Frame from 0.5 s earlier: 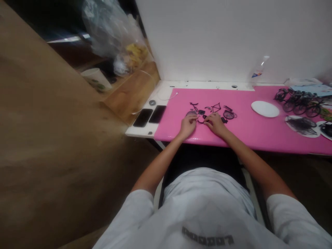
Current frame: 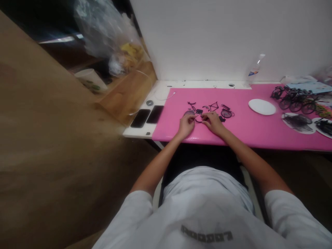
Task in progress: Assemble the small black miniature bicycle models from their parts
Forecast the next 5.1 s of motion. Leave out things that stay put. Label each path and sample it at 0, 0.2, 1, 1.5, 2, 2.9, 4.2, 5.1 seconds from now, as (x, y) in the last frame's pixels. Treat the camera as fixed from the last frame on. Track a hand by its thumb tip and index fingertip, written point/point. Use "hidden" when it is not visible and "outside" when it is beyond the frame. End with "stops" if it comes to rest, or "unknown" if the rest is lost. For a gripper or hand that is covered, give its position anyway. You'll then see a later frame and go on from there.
right hand: (202, 121)/(200, 117) (202, 121)/(200, 117) (203, 120)/(202, 118) (204, 120)/(202, 119) (204, 120)/(203, 116) (208, 116)/(206, 114) (204, 119)/(201, 119) (206, 117)/(205, 116)

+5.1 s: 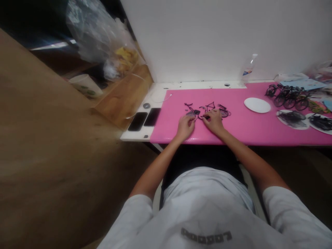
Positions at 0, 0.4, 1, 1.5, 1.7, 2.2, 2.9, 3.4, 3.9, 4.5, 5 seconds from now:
small black spoked bicycle wheel: (191, 116) (191, 116) (194, 117) (195, 116) (195, 116) (195, 116) (195, 116) (196, 115) (197, 117) (199, 116) (200, 115)
left hand: (193, 121)/(196, 118) (192, 123)/(195, 119) (195, 123)/(198, 120) (197, 125)/(199, 119) (197, 125)/(200, 120) (197, 125)/(200, 120) (196, 125)/(195, 117) (197, 125)/(196, 117) (200, 129)/(204, 121) (198, 127)/(202, 119) (195, 123)/(193, 113)

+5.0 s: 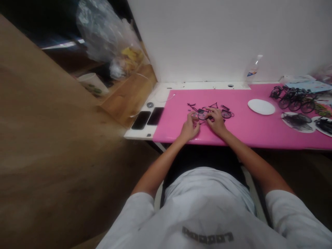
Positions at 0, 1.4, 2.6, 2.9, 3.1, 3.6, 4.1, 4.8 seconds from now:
small black spoked bicycle wheel: (203, 116) (204, 117) (203, 118) (203, 118) (202, 118) (201, 121) (199, 122) (195, 118)
left hand: (198, 123)/(195, 113) (197, 124)/(196, 117) (193, 123)/(195, 118) (194, 123)/(194, 118) (195, 121)/(195, 119) (199, 119)/(196, 123) (202, 122)/(199, 124) (194, 116)/(195, 117)

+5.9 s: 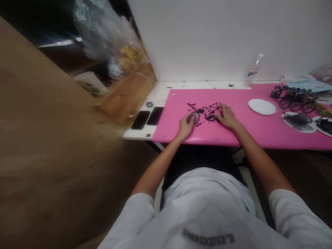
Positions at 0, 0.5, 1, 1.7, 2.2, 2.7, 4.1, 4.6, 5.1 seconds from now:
small black spoked bicycle wheel: (195, 118) (195, 118) (191, 116) (183, 117) stops
left hand: (193, 117)/(194, 117) (194, 117)/(194, 118) (190, 115)/(189, 112) (183, 117)/(182, 114) (184, 118)/(182, 115) (184, 118)/(183, 115) (184, 117)/(185, 116) stops
right hand: (215, 114)/(218, 103) (215, 112)/(215, 113) (217, 112)/(215, 113) (217, 113)/(214, 113) (216, 114)/(214, 114) (217, 114)/(216, 113) (221, 106)/(222, 110) (220, 106)/(222, 111) (219, 108)/(221, 109)

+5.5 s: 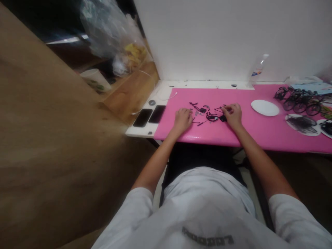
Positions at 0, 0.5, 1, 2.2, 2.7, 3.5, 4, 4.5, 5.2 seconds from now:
black triangular miniature bicycle frame: (220, 110) (220, 109) (220, 109) (205, 106) (205, 105) (206, 108) (206, 109) (202, 108) (192, 104)
thin black miniature bicycle fork: (196, 108) (197, 108) (195, 101) (193, 107) (193, 107) (197, 109) (199, 110) (194, 106) (182, 105)
left hand: (190, 116)/(192, 114) (195, 110)/(198, 110) (197, 101)/(195, 100) (191, 109)/(195, 108) (193, 109)/(196, 106) (197, 105)/(199, 110) (201, 109)/(202, 107) (196, 104)/(195, 107) (183, 102)/(185, 102)
right hand: (222, 108)/(224, 109) (222, 109)/(224, 109) (224, 104)/(226, 106) (210, 109)/(212, 106) (212, 109)/(213, 106) (211, 111)/(212, 109) (210, 112)/(211, 111) (214, 109)/(215, 107) (232, 102)/(235, 101)

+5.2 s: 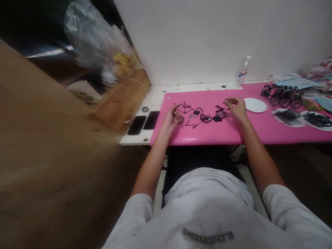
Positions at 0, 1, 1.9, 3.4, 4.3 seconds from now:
black triangular miniature bicycle frame: (185, 107) (172, 108) (175, 110) (193, 111) (193, 111)
left hand: (176, 106)/(178, 105) (177, 106)/(175, 106) (179, 110)/(178, 109) (196, 119)/(198, 116) (196, 121)/(200, 117)
right hand: (223, 102)/(225, 100) (193, 114)/(191, 113) (183, 115)/(181, 117) (200, 118)/(197, 117) (202, 117)/(199, 117)

